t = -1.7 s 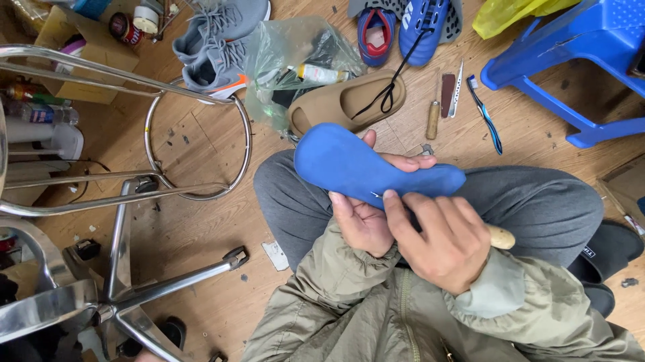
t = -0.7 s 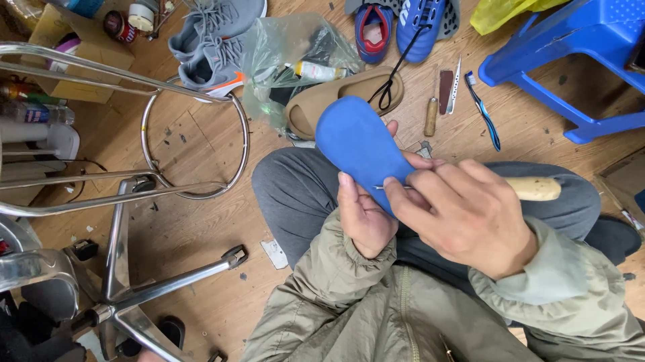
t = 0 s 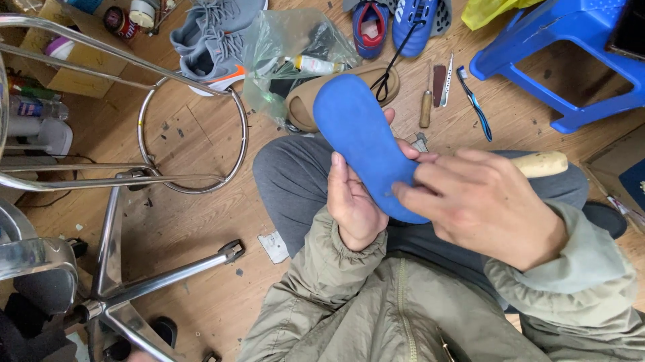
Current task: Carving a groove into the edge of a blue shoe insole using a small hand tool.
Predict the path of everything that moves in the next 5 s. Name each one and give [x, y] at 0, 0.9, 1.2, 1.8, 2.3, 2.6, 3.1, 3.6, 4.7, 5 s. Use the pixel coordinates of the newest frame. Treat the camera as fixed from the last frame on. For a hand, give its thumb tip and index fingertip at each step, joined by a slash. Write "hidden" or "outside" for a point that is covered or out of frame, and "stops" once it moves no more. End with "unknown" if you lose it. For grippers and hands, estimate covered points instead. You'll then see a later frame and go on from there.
blue shoe insole: [373, 149] [379, 147] [374, 133] [420, 17] [425, 30] [391, 45] [385, 114] [385, 220] [383, 209] [382, 205]
wooden-handled grooving tool: [499, 171] [509, 176] [484, 167] [522, 54] [515, 24] [488, 40] [495, 91] [517, 146] [473, 162] [483, 154]
left hand: [338, 154]/[388, 114] [341, 152]/[383, 112] [344, 140]/[385, 100] [443, 72]/[430, 53] [435, 43]/[440, 46] [412, 55]/[412, 42] [405, 128]/[409, 103] [366, 196]/[422, 197] [368, 184]/[412, 189] [362, 182]/[408, 189]
right hand: [432, 198]/[397, 181] [434, 166]/[424, 148] [416, 167]/[398, 151] [457, 62]/[461, 49] [460, 37]/[446, 36] [510, 59]/[509, 61] [521, 93]/[507, 73] [562, 132]/[547, 113] [494, 157]/[521, 121] [511, 145]/[535, 116]

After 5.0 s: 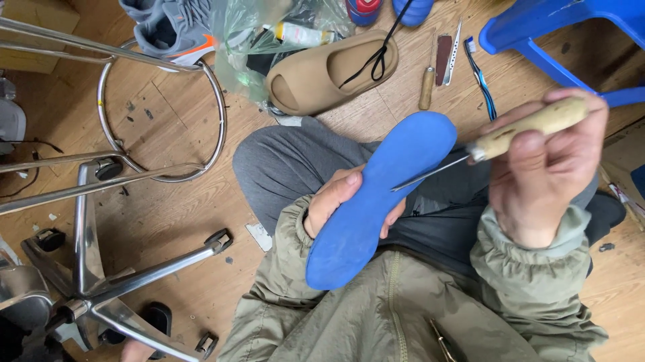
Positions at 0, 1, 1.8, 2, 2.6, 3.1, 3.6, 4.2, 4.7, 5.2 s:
blue shoe insole: [377, 199] [381, 197] [384, 194] [383, 195] [386, 192] [389, 193] [396, 193] [391, 193] [388, 191] [383, 192]
wooden-handled grooving tool: [492, 144] [497, 135] [500, 131] [501, 132] [478, 144] [487, 139] [488, 137] [502, 131] [488, 138] [479, 141]
left hand: [354, 174]/[404, 180] [356, 171]/[409, 176] [360, 166]/[412, 169] [356, 169]/[410, 172] [360, 164]/[418, 161] [364, 164]/[420, 162] [370, 167]/[424, 173] [365, 166]/[418, 167] [365, 166]/[420, 161] [358, 162]/[413, 170]
right hand: [527, 135]/[556, 99] [533, 121]/[554, 91] [541, 108]/[558, 92] [541, 108]/[560, 88] [524, 120]/[543, 103] [528, 127]/[546, 104] [533, 124]/[551, 104] [545, 111]/[561, 96] [518, 121]/[541, 92] [512, 126]/[533, 92]

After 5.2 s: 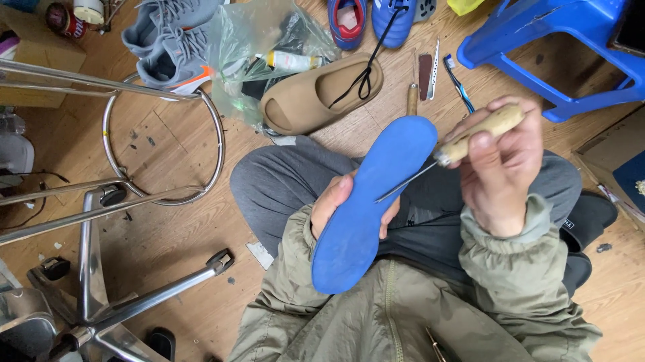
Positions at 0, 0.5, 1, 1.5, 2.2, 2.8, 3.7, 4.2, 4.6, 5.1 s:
blue shoe insole: [370, 203] [366, 203] [370, 204] [367, 205] [353, 201] [370, 202] [330, 171] [333, 180] [335, 188] [339, 198]
wooden-handled grooving tool: [453, 152] [456, 148] [460, 146] [473, 136] [543, 120] [462, 118] [561, 146] [542, 122] [537, 149] [528, 192]
left hand: [345, 177]/[397, 181] [344, 173]/[397, 181] [348, 176]/[397, 180] [343, 176]/[393, 180] [327, 183]/[375, 174] [348, 196]/[390, 194] [344, 185]/[349, 145] unknown
right hand: [480, 137]/[498, 105] [479, 131]/[502, 102] [484, 127]/[504, 105] [500, 116]/[518, 92] [595, 119]/[607, 107] [408, 121]/[458, 77] [596, 103]/[574, 105] [559, 76]/[547, 76] [578, 103]/[557, 101] [590, 209]/[554, 189]

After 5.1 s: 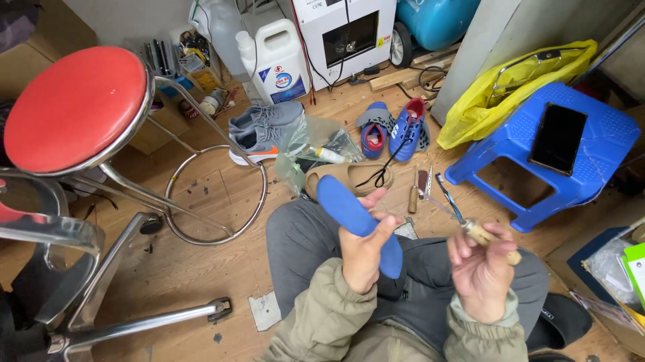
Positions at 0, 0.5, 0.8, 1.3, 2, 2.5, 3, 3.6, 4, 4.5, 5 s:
blue shoe insole: [358, 221] [362, 225] [353, 206] [366, 146] [310, 74] [359, 69] [351, 116] [356, 135] [354, 134] [352, 134] [349, 133]
wooden-handled grooving tool: [476, 233] [435, 244] [416, 228] [414, 174] [417, 131] [420, 123] [430, 112] [457, 111] [450, 114] [435, 120] [436, 120]
left hand: [392, 226]/[374, 205] [403, 232]/[382, 208] [399, 206]/[383, 197] [402, 153]/[391, 148] [326, 60]/[319, 54] [332, 42]/[367, 16] [341, 87]/[377, 98] [355, 108]/[372, 139] [356, 110]/[373, 134] [355, 107]/[375, 133] [351, 106]/[371, 131]
right hand: [510, 246]/[489, 231] [466, 256]/[449, 236] [439, 247]/[427, 219] [410, 183]/[420, 169] [414, 135]/[420, 126] [419, 125]/[419, 119] [424, 115]/[416, 109] [436, 120]/[426, 116] [418, 130]/[416, 126] [415, 130]/[405, 125] [422, 130]/[411, 125]

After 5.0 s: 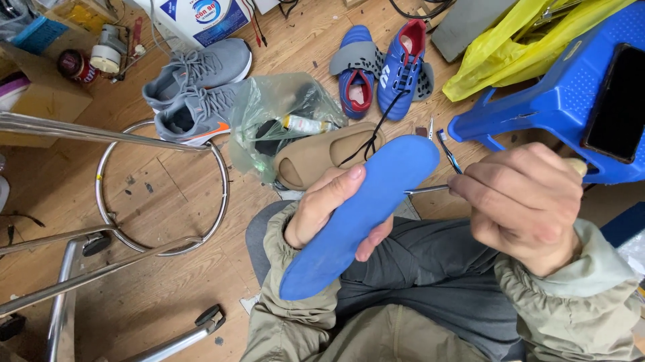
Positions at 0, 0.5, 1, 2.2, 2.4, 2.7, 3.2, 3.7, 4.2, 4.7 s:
blue shoe insole: [359, 216] [370, 201] [374, 200] [376, 205] stops
wooden-handled grooving tool: [499, 180] [493, 191] [496, 193] [498, 183] [497, 190] [494, 190] [466, 200] [469, 192] [471, 193] [467, 191]
left hand: [357, 169]/[392, 202] [354, 174]/[395, 194] [345, 179]/[401, 190] [341, 182]/[400, 194] [344, 181]/[400, 192] [344, 177]/[401, 186] [347, 176]/[403, 177] [355, 174]/[399, 121] [353, 178]/[394, 122] [350, 173]/[397, 142]
right hand: [471, 189]/[454, 183] [463, 200]/[446, 187] [461, 199]/[448, 185] [456, 197]/[448, 179] [455, 191]/[447, 178] [454, 189]/[445, 179] [434, 196]/[428, 182] [425, 176]/[430, 183] [429, 181]/[432, 177] [425, 173]/[429, 186]

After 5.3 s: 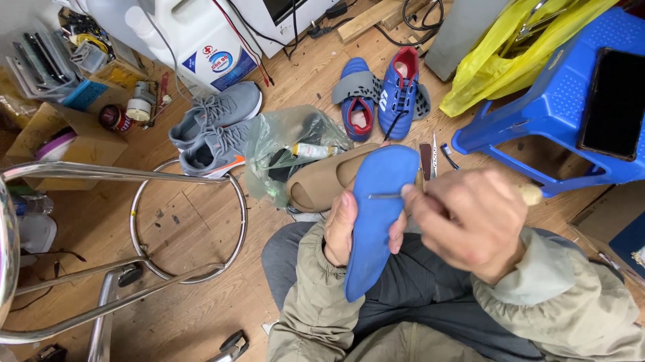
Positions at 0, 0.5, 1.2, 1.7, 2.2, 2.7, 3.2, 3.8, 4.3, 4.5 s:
wooden-handled grooving tool: [456, 196] [459, 200] [469, 187] [473, 185] [472, 183] [472, 181] [455, 193] [466, 170] [449, 191] [441, 194]
left hand: [343, 193]/[398, 175] [338, 194]/[388, 186] [335, 197]/[385, 184] [335, 199]/[385, 184] [335, 198]/[384, 185] [336, 196]/[383, 185] [336, 193]/[381, 181] [334, 192]/[376, 168] [339, 190]/[371, 141] [342, 191]/[364, 137]
right hand: [413, 184]/[420, 190] [424, 186]/[436, 199] [428, 179]/[430, 182] [428, 183]/[428, 182] [425, 182]/[424, 183] [429, 182]/[426, 180] [412, 191]/[416, 186] [415, 177]/[418, 172] [408, 177]/[419, 189] [402, 177]/[408, 181]

